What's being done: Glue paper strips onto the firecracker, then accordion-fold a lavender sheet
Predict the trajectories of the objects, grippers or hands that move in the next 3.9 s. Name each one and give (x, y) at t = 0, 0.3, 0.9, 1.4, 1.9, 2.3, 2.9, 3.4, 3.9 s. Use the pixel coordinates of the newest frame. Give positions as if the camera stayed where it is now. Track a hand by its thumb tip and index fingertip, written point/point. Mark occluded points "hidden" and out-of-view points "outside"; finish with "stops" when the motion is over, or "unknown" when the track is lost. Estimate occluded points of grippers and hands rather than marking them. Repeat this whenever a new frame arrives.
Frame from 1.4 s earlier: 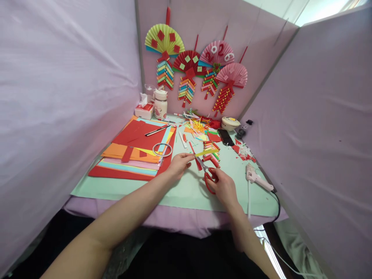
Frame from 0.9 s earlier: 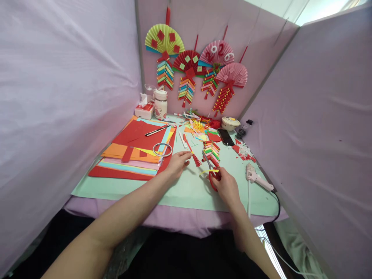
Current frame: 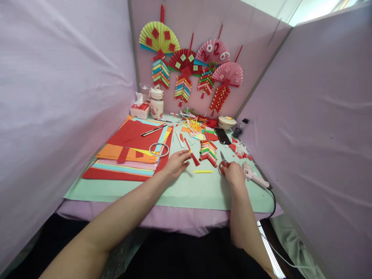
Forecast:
long yellow paper strip: (203, 172) (203, 172) (203, 172) (203, 172) (201, 171) (205, 163) (198, 121) hidden hidden
red paper tassel with stem: (194, 158) (194, 158) (194, 158) (194, 158) (191, 156) (191, 154) (186, 151) (192, 155) (195, 155)
right hand: (224, 167)/(228, 168) (209, 157)/(207, 157) (199, 158)/(199, 159) (202, 156)/(200, 155) (206, 172)/(205, 172) (209, 168)/(207, 167) (199, 127)/(198, 126) (193, 155)/(191, 153) (195, 156)/(194, 156)

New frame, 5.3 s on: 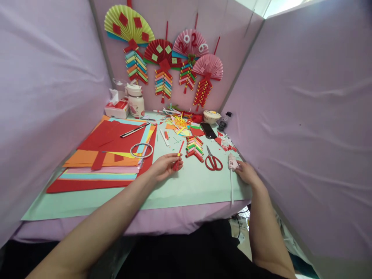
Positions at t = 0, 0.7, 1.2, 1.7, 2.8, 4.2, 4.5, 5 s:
pink hot glue gun: (234, 164) (207, 164) (201, 166) stops
right hand: (235, 169)/(235, 163) (206, 173)/(202, 176) (200, 174)/(198, 180) (200, 173)/(196, 177) stops

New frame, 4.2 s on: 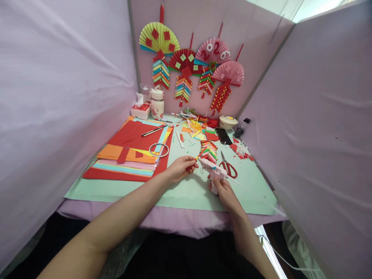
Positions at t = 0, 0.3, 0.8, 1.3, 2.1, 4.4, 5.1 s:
red paper tassel with stem: (196, 161) (196, 161) (196, 161) (196, 160) (196, 160) (195, 162) (191, 152)
pink hot glue gun: (214, 170) (214, 171) (214, 171) (214, 170) (213, 170) (250, 174) (250, 174)
small red paper scrap: hidden hidden hidden hidden hidden (238, 137) (198, 158)
left hand: (198, 162)/(196, 162) (199, 162)/(196, 162) (199, 162)/(196, 162) (198, 161)/(195, 161) (199, 161)/(195, 162) (197, 162)/(195, 162) (190, 156)/(189, 156)
right hand: (213, 176)/(208, 180) (213, 177)/(208, 181) (213, 176)/(209, 182) (213, 176)/(208, 181) (213, 176)/(208, 179) (241, 135)/(243, 138) (197, 155)/(200, 153)

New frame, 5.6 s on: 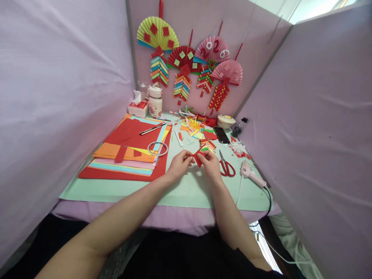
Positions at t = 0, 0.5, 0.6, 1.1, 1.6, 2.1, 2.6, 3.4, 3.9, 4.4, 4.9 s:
right hand: (198, 154)/(200, 155) (200, 153)/(202, 155) (199, 154)/(201, 155) (199, 153)/(201, 155) (199, 154)/(202, 156) (204, 151)/(204, 154) (200, 153)/(203, 154) (198, 154)/(202, 157) (196, 155)/(200, 158) (197, 156)/(200, 159) (243, 136)/(250, 135)

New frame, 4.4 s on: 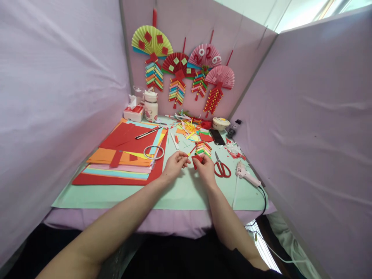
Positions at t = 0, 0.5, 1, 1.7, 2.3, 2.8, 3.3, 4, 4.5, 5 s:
red paper tassel with stem: (189, 154) (188, 156) (190, 160) (189, 161) (181, 157) (180, 158) (179, 158) (185, 159) (176, 154) (176, 155)
left hand: (189, 158)/(187, 157) (190, 158)/(187, 158) (191, 159)/(192, 159) (191, 160)/(192, 161) (181, 151)/(183, 152) (181, 153)/(183, 154) (181, 153)/(182, 154) (187, 157)/(187, 158) (174, 148)/(174, 150) (178, 149)/(176, 150)
right hand: (193, 158)/(196, 161) (237, 138)/(244, 137) (190, 158)/(188, 156) (192, 157)/(190, 157) (211, 150)/(210, 149) (197, 147)/(208, 140) (199, 147)/(206, 138) (202, 147)/(200, 148) (206, 150)/(210, 151) (207, 151)/(210, 151)

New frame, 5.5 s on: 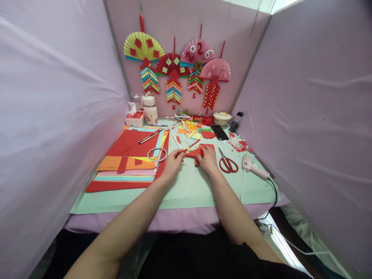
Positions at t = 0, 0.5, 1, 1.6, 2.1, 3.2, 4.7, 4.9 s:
red paper tassel with stem: (183, 153) (184, 153) (185, 154) (187, 156) (191, 157) (199, 154) hidden hidden
multicolored paper firecracker with red backing: (201, 153) (202, 151) (204, 151) (204, 151) (204, 151) (205, 152) hidden (207, 131)
left hand: (185, 154)/(185, 152) (186, 154)/(187, 152) (187, 155)/(188, 154) (187, 157)/(189, 156) (191, 159)/(193, 158) (195, 147)/(191, 140) unknown
right hand: (198, 154)/(200, 147) (199, 151)/(204, 146) (255, 165)/(256, 158) (253, 170)/(255, 163) (202, 155)/(209, 147) (211, 156)/(214, 155) unknown

